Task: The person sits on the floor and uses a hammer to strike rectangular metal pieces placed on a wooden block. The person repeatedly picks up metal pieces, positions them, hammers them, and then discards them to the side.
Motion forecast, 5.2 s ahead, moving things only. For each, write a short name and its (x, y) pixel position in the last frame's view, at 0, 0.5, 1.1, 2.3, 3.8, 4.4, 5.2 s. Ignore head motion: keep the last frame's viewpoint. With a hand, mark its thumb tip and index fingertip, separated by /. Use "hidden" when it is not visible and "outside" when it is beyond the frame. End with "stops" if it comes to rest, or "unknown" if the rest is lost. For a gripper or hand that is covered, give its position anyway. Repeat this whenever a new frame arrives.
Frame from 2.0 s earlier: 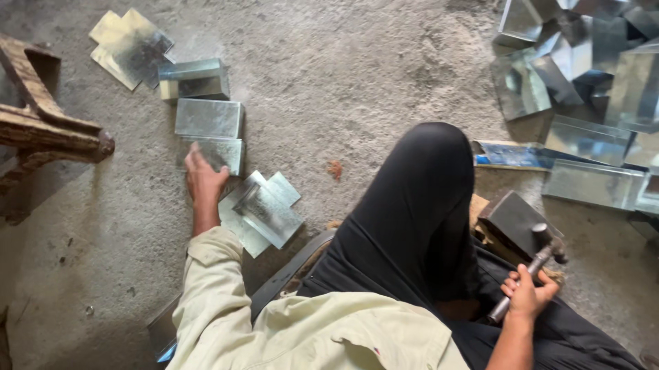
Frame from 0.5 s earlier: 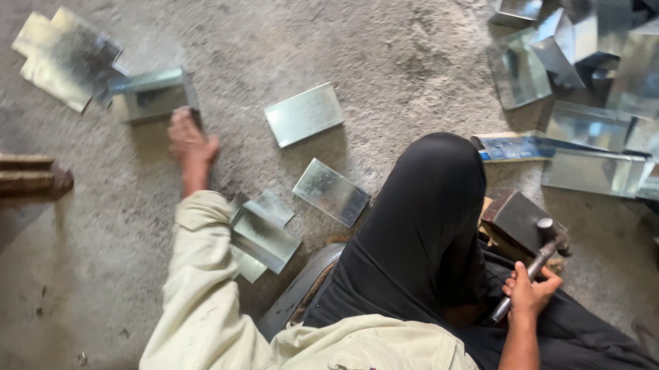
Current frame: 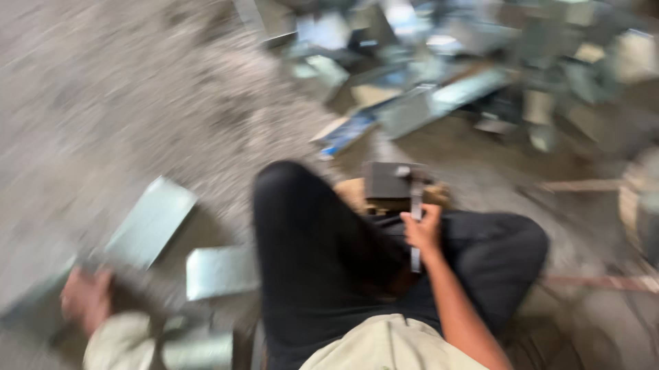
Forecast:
ball-peen hammer: (415, 211) (406, 222) (404, 211) (450, 194) (453, 196) (489, 210) (512, 231)
shiny rectangular sheet-metal tray: (43, 300) (260, 179) (372, 182) (381, 174) (408, 174) (380, 163) (377, 178)
left hand: (112, 260)/(95, 266) (293, 206)/(283, 190) (392, 172)/(391, 159) (388, 167)/(388, 162) (383, 180)/(386, 165) (393, 193)/(384, 175) (390, 162)/(373, 178)
right hand: (403, 214)/(419, 207) (403, 214)/(397, 210) (393, 212)/(397, 211) (447, 204)/(446, 194) (452, 208)/(454, 186) (474, 233)/(490, 218) (481, 246)/(497, 234)

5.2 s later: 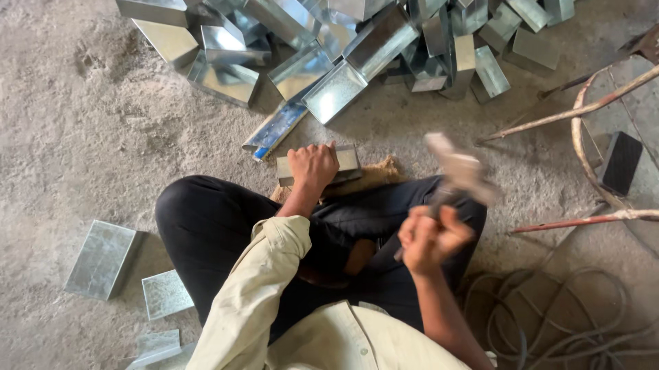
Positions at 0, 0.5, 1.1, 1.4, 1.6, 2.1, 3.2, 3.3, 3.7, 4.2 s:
ball-peen hammer: (443, 195) (402, 190) (382, 220) (390, 208) (390, 203) (387, 179) (398, 183) (399, 176) (354, 173) (358, 176)
shiny rectangular sheet-metal tray: (317, 165) (316, 169) (302, 150) (317, 182) (320, 175) (324, 172) (324, 161) (346, 151) (353, 154) (356, 156)
left hand: (332, 145)/(322, 165) (330, 146)/(321, 164) (327, 155)/(323, 144) (329, 171)/(335, 149) (312, 160)/(323, 142) (324, 159)/(329, 146) (329, 162)/(328, 146) (331, 166)/(325, 145) (336, 165)/(329, 149) (337, 166)/(329, 147)
right hand: (416, 217)/(428, 201) (395, 213)/(401, 196) (384, 229)/(384, 212) (389, 219)/(390, 201) (389, 216)/(391, 198) (383, 186)/(387, 172) (397, 191)/(400, 172) (402, 195)/(406, 174) (357, 184)/(352, 161) (360, 186)/(358, 164)

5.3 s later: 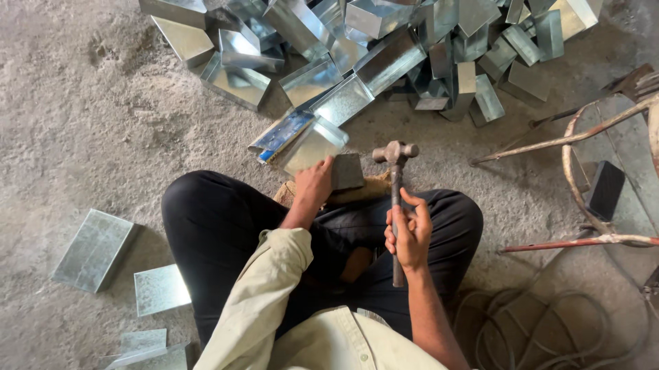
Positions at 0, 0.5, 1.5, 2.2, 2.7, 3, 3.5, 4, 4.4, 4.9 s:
ball-peen hammer: (396, 200) (379, 197) (424, 189) (382, 207) (369, 202) (361, 202) (369, 201) (366, 202) (364, 215) (362, 213)
shiny rectangular sheet-metal tray: (312, 148) (315, 158) (317, 177) (319, 172) (327, 168) (303, 119) hidden hidden hidden hidden
shiny rectangular sheet-metal tray: (163, 290) (163, 290) (163, 290) (163, 290) (163, 290) (163, 290) (163, 290) (172, 287) (122, 296) (192, 176)
left hand: (328, 174)/(330, 156) (332, 179)/(329, 168) (338, 152)/(324, 169) (342, 155)/(328, 167) (307, 170)/(297, 152) (293, 136)/(282, 121) (115, 234)/(87, 231) (193, 317)/(183, 270) (132, 291)/(100, 295) (178, 154)/(163, 126)
right hand: (396, 209)/(401, 190) (375, 209)/(381, 196) (415, 210)/(423, 192) (378, 217)/(382, 200) (361, 202)/(367, 191) (354, 202)/(359, 190) (363, 204)/(373, 189) (359, 200)/(368, 190) (357, 216)/(362, 203) (358, 212)/(356, 209)

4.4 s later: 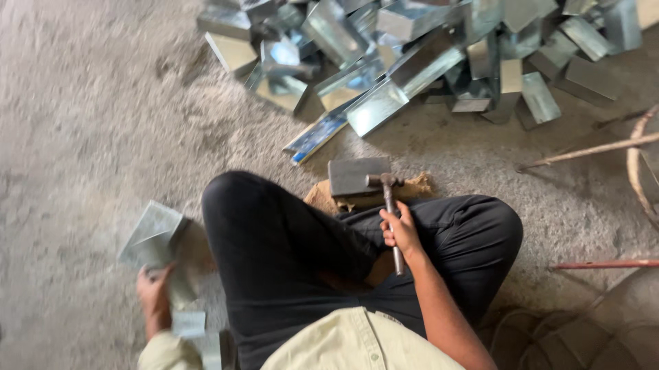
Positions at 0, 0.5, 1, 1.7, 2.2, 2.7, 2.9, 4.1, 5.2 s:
ball-peen hammer: (391, 214) (390, 212) (407, 206) (427, 189) (430, 184) (427, 176) (396, 178) (440, 185) (439, 191)
shiny rectangular sheet-metal tray: (165, 267) (229, 158) (364, 175) (353, 167) (351, 165) (387, 162) (387, 163) (351, 151) (349, 168)
left hand: (173, 264)/(148, 265) (218, 139)/(207, 113) (354, 161)/(362, 152) (366, 160)/(376, 145) (368, 157)/(370, 151) (368, 172)/(366, 153) (368, 170)/(366, 151) (369, 180)/(363, 166) (368, 148)/(357, 167)
right hand: (383, 213)/(390, 202) (385, 211)/(384, 208) (398, 209)/(412, 189) (416, 203)/(434, 181) (420, 198)/(434, 173) (410, 207)/(427, 182) (396, 192)/(401, 165) (427, 209)/(442, 191) (430, 213)/(443, 193)

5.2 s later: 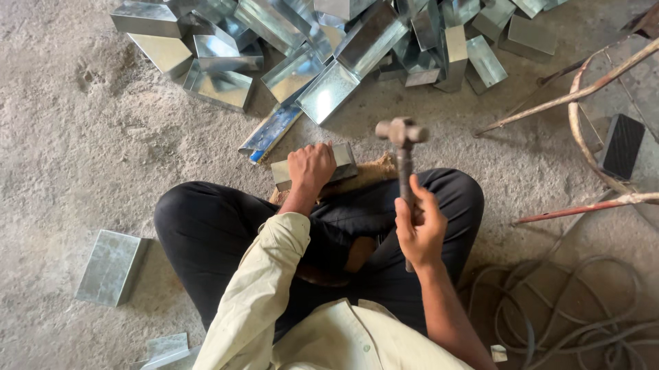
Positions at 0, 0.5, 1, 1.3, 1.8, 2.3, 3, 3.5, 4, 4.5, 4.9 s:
ball-peen hammer: (406, 180) (383, 210) (373, 195) (386, 206) (354, 198) (388, 205) (364, 185) (399, 185) (401, 166) (390, 169) (387, 180)
shiny rectangular sheet-metal tray: (313, 166) (311, 166) (341, 151) (346, 151) (341, 151) (304, 149) (304, 170) (317, 167) stops
left hand: (329, 142)/(322, 163) (328, 140)/(321, 162) (311, 147)/(320, 160) (314, 148)/(323, 158) (308, 148)/(318, 159) (328, 154)/(327, 137) (318, 162)/(325, 157) (332, 156)/(333, 144) (331, 153)/(330, 151) stops
right hand: (400, 203)/(410, 181) (380, 225)/(385, 202) (369, 221)/(375, 203) (386, 228)/(391, 203) (359, 216)/(359, 192) (386, 222)/(392, 198) (362, 201)/(367, 183) (394, 211)/(406, 187) (395, 184)/(403, 163) (384, 187)/(392, 169) (382, 198)/(389, 179)

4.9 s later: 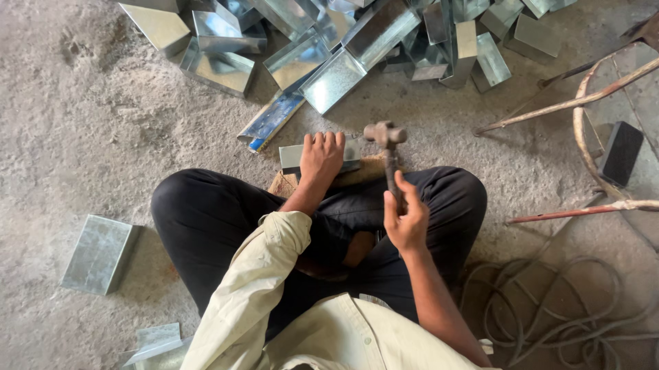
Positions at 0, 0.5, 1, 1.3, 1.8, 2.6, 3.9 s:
ball-peen hammer: (392, 173) (386, 168) (375, 148) (362, 151) (388, 187) (390, 179) (381, 179)
shiny rectangular sheet-metal tray: (319, 156) (321, 155) (359, 139) (359, 132) (320, 171) (317, 138) (309, 155)
left hand: (336, 144)/(334, 143) (336, 144)/(336, 139) (340, 148)/(334, 129) (341, 145)/(333, 124) (309, 148)/(312, 127) (326, 163)/(327, 155) (329, 134)/(317, 149)
right hand: (386, 190)/(395, 171) (380, 178)/(386, 156) (374, 176)/(379, 151) (365, 181)/(370, 160) (383, 197)/(393, 175) (381, 202)/(397, 184) (384, 195)/(392, 171)

